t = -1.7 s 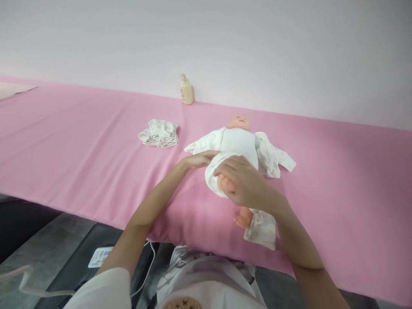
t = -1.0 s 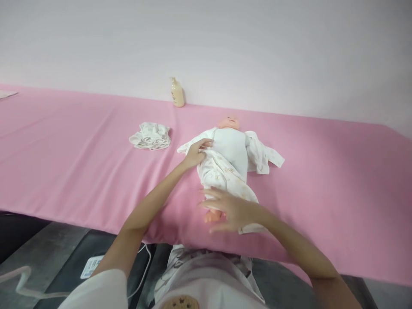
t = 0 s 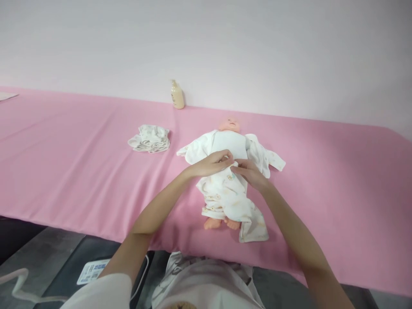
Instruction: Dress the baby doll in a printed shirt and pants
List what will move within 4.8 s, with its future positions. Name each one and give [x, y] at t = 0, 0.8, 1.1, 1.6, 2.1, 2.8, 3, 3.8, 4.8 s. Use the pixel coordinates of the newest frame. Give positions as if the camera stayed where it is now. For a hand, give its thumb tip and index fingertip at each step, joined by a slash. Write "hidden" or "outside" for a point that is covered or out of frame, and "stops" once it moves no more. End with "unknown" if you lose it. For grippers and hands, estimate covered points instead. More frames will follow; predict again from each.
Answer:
white printed baby pants: [227, 192] [227, 188] [227, 186] [225, 187] [223, 184] [222, 183] [220, 185] [221, 184] [220, 190]
left hand: [236, 165]/[231, 166] [228, 167]/[226, 165] [233, 170]/[233, 169] [232, 174]/[238, 169] [230, 177]/[233, 173] [225, 174]/[231, 168] [223, 171]/[232, 163] [221, 181]/[231, 171] [219, 185]/[224, 185]
right hand: [229, 169]/[230, 172] [228, 180]/[223, 171] [230, 163]/[227, 159] [230, 173]/[226, 165] [231, 166]/[228, 164] [232, 163]/[225, 165] [225, 183]/[221, 171] [232, 182]/[225, 163] [238, 179]/[241, 168]

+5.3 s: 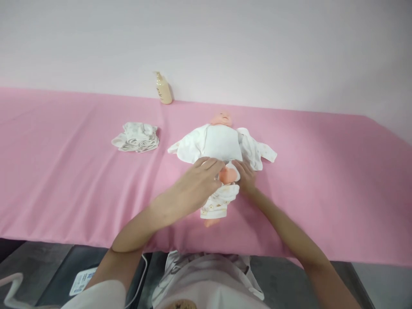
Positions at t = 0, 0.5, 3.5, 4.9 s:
white printed baby pants: [218, 198] [217, 193] [225, 185] [224, 190]
left hand: [207, 181]/[216, 187] [208, 183]/[220, 182] [228, 199]/[237, 203] [224, 165]/[218, 166]
right hand: [229, 172]/[229, 163] [229, 175]/[225, 171] [248, 189]/[242, 189] [225, 167]/[231, 169]

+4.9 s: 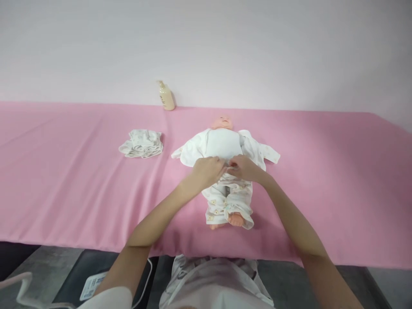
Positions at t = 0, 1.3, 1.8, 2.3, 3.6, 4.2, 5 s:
baby doll: [224, 147] [224, 147] [224, 147] [228, 140] [230, 141] [230, 140] [226, 134]
white printed baby pants: [228, 192] [227, 184] [227, 183] [228, 183] [230, 187] [230, 186] [228, 183]
left hand: [226, 167]/[221, 169] [213, 163]/[203, 164] [214, 150]/[209, 154] [215, 149]/[217, 153] [211, 151]/[214, 152] [213, 152]/[205, 158] [211, 147]/[207, 149]
right hand: [228, 170]/[234, 172] [239, 164]/[252, 166] [237, 154]/[248, 160] [242, 149]/[240, 154] [245, 150]/[237, 151] [244, 152]/[240, 152] [240, 148]/[250, 154]

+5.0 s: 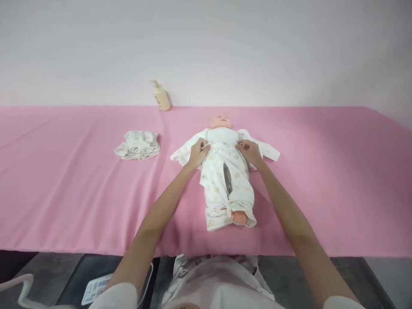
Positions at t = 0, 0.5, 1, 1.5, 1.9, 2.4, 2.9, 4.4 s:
white printed baby pants: [227, 181] [224, 179] [225, 178] [226, 180] [224, 179] [221, 173] [220, 177] [220, 177]
white printed baby shirt: [252, 141] [252, 141] [252, 141] [252, 141] [252, 141] [252, 141] [244, 146] [211, 140]
left hand: [208, 146]/[204, 148] [211, 143]/[211, 145] [209, 143]/[212, 149] [210, 145]/[208, 150] [209, 144]/[205, 149] [208, 137]/[206, 140] [191, 141]/[188, 147] [222, 147]/[222, 144]

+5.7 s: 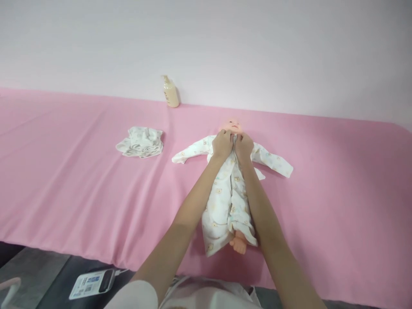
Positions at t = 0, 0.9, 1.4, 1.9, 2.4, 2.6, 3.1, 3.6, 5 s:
left hand: [232, 135]/[232, 137] [232, 134]/[230, 132] [230, 137]/[231, 133] [227, 141]/[230, 135] [228, 135]/[230, 136] [229, 137]/[229, 138] [227, 145]/[231, 146] [229, 147]/[236, 147] [231, 146]/[227, 138]
right hand: [240, 135]/[235, 139] [234, 137]/[233, 137] [235, 137]/[233, 138] [231, 139]/[229, 135] [234, 135]/[230, 134] [234, 136]/[231, 135] [231, 142]/[235, 146] [241, 149]/[243, 152] [236, 149]/[235, 149]

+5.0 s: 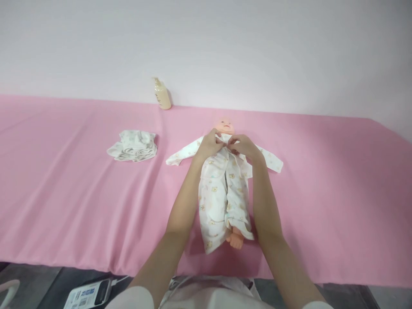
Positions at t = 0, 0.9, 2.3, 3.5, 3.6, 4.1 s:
left hand: [225, 145]/[221, 138] [224, 161]/[229, 161] [224, 161]/[226, 153] [225, 161]/[225, 152] stops
right hand: [230, 148]/[229, 148] [240, 158]/[239, 163] [226, 161]/[226, 156] [231, 161]/[226, 156] [231, 161]/[229, 156] [230, 162]/[227, 164]

